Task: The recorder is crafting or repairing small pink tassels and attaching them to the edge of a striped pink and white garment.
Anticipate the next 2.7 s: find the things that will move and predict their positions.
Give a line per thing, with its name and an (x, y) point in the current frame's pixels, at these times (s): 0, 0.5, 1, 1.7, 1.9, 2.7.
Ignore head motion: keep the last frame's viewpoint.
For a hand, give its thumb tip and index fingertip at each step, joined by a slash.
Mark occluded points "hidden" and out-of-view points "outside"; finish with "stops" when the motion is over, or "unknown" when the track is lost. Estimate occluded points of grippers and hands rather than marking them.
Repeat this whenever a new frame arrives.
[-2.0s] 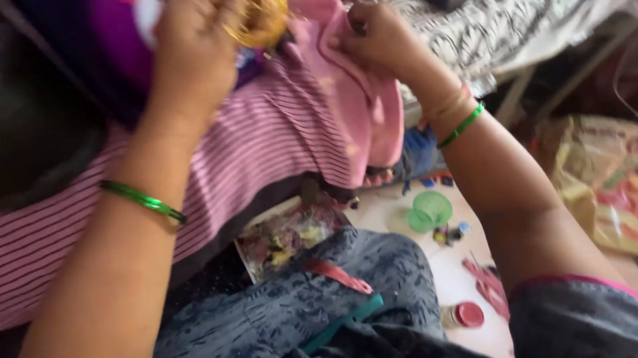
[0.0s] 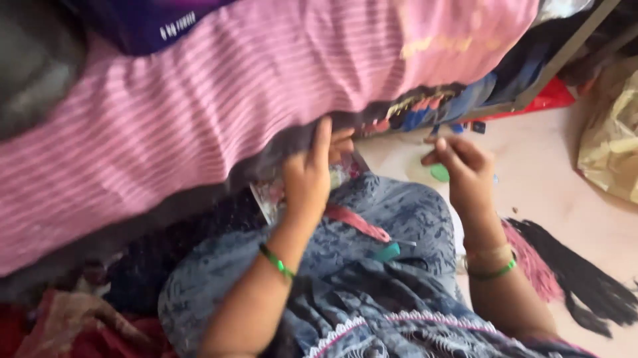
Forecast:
pink thread bundle on a needle: (354, 222) (354, 222) (354, 222) (354, 222) (354, 222) (350, 175)
pink striped garment with dark border and tassels: (259, 99) (244, 91) (205, 92) stops
left hand: (330, 127)/(347, 138) (324, 162)/(331, 163) (289, 150)/(286, 155) (263, 168)/(258, 161) (292, 155)/(281, 129) (387, 215)/(391, 193)

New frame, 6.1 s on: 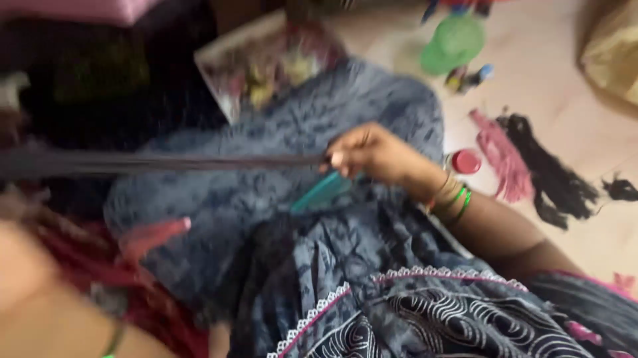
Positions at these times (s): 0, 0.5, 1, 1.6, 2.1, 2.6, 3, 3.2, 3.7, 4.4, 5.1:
teal plastic comb: (319, 193) (365, 182) (500, 82) (538, 168) (388, 136) (429, 101) (429, 103) (442, 102) (426, 115) (453, 101) (453, 110)
black thread bundle on a needle: (189, 161) (141, 152) (2, 127) (422, 108) (421, 132) (410, 136) (396, 144) (392, 146) (377, 149) stops
right hand: (332, 163)/(326, 169) (381, 185)/(367, 168) (456, 80)/(447, 54) (511, 118)/(499, 126) (466, 134)/(467, 116) (478, 116)/(482, 105) (473, 123)/(477, 107) (470, 127)/(472, 114) (471, 127)/(475, 109) (478, 130)/(482, 106) (482, 132)/(484, 106)

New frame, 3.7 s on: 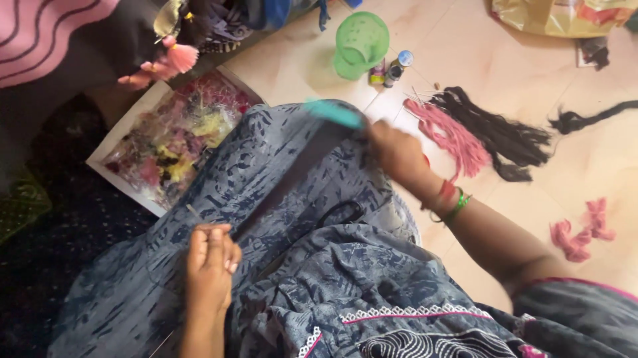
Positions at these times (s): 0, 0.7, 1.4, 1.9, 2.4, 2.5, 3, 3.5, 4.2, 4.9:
teal plastic comb: (347, 118) (361, 104) (361, 114) (300, 263) (245, 284) stops
black thread bundle on a needle: (289, 182) (291, 177) (290, 181) (132, 243) (178, 232) (210, 191) hidden hidden hidden (152, 170)
pink striped garment with dark border and tassels: (35, 35) (35, 35) (35, 35) (35, 35) (35, 35) (35, 35) (35, 35) outside outside outside
left hand: (219, 229)/(229, 232) (218, 231)/(227, 233) (216, 236)/(225, 237) (138, 271)/(137, 266) (193, 209)/(192, 195) (189, 212)/(191, 201) (147, 127)/(132, 100) (152, 159)/(154, 160) (151, 180)/(155, 173) (149, 157)/(182, 160)
right hand: (377, 131)/(374, 113) (383, 133)/(379, 110) (389, 133)/(383, 107) (325, 220)/(297, 195) (230, 194)/(200, 205) (325, 27)/(266, 36) (289, 94)/(276, 84) (198, 132)/(197, 132) (204, 137)/(202, 146) (138, 138)/(114, 123)

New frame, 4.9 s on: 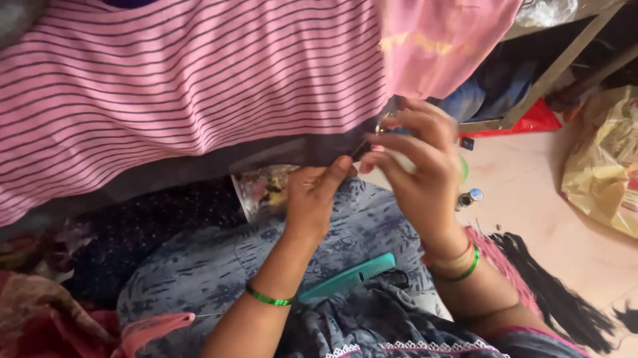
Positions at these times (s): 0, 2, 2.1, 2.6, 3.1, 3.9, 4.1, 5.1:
teal plastic comb: (348, 277) (348, 277) (348, 277) (348, 277) (348, 277) (348, 277) (348, 277) (417, 155)
black thread bundle on a needle: (354, 164) (470, 198) (391, 194) (349, 206) (347, 199) (348, 188) (340, 185) (343, 194)
pink striped garment with dark border and tassels: (239, 89) (239, 103) (242, 103) (234, 92) (234, 96) (242, 90) (247, 92) (246, 87)
left hand: (344, 159)/(352, 170) (339, 156)/(345, 141) (338, 156)/(342, 139) (345, 160)/(356, 165) (341, 148)/(347, 153) (345, 132)/(348, 141) (346, 132)/(354, 134) (351, 134)/(359, 143)
right hand: (378, 142)/(386, 129) (585, 287)/(577, 291) (505, 279)/(499, 283) (369, 184)/(364, 184) (352, 153)/(337, 161) (353, 153)/(350, 153) (355, 234)/(354, 224) (410, 161)/(387, 154)

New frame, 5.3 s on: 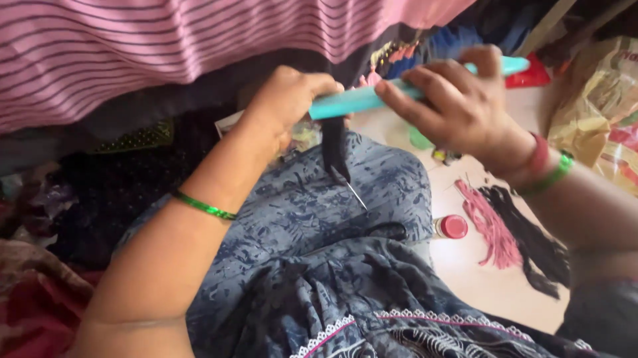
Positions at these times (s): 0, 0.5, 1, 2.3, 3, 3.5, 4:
teal plastic comb: (414, 88) (394, 122) (398, 163) (334, 222) stops
black thread bundle on a needle: (335, 147) (332, 129) (334, 140) (337, 119) (335, 143) (345, 141) (329, 126)
pink striped garment with dark border and tassels: (219, 40) (208, 38) (211, 46) (223, 45) (237, 33) (224, 37) (204, 35)
left hand: (336, 84)/(339, 97) (333, 87)/(340, 96) (334, 86)/(346, 92) (344, 119)/(341, 115) (335, 128)/(340, 135) (338, 118)/(339, 109) (331, 107)/(330, 105)
right hand: (400, 109)/(374, 100) (386, 121)/(364, 123) (382, 168)/(365, 176) (347, 87)/(340, 94) (337, 140)/(327, 151) (395, 102)/(394, 96) unknown

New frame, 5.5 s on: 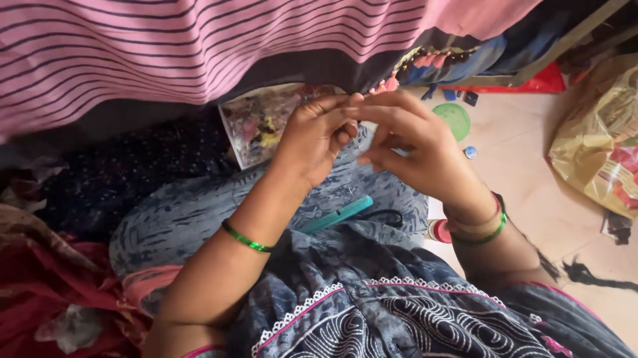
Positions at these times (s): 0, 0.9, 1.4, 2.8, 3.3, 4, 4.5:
black thread bundle on a needle: hidden (348, 120) (350, 102) hidden (350, 98) (352, 100) (355, 101)
pink striped garment with dark border and tassels: (239, 50) (229, 45) (223, 32) (223, 38) (240, 40) (226, 38) (249, 43)
left hand: (351, 103)/(361, 102) (357, 102)/(362, 110) (350, 105)/(355, 103) (331, 95)/(329, 87) (343, 102)/(343, 94) (334, 91)/(331, 80) (354, 106)/(346, 100)
right hand: (365, 155)/(353, 113) (399, 143)/(388, 133) (358, 94)/(334, 87) (334, 74)/(326, 66) (370, 96)/(367, 90) (340, 69)/(333, 62) (365, 96)/(363, 95)

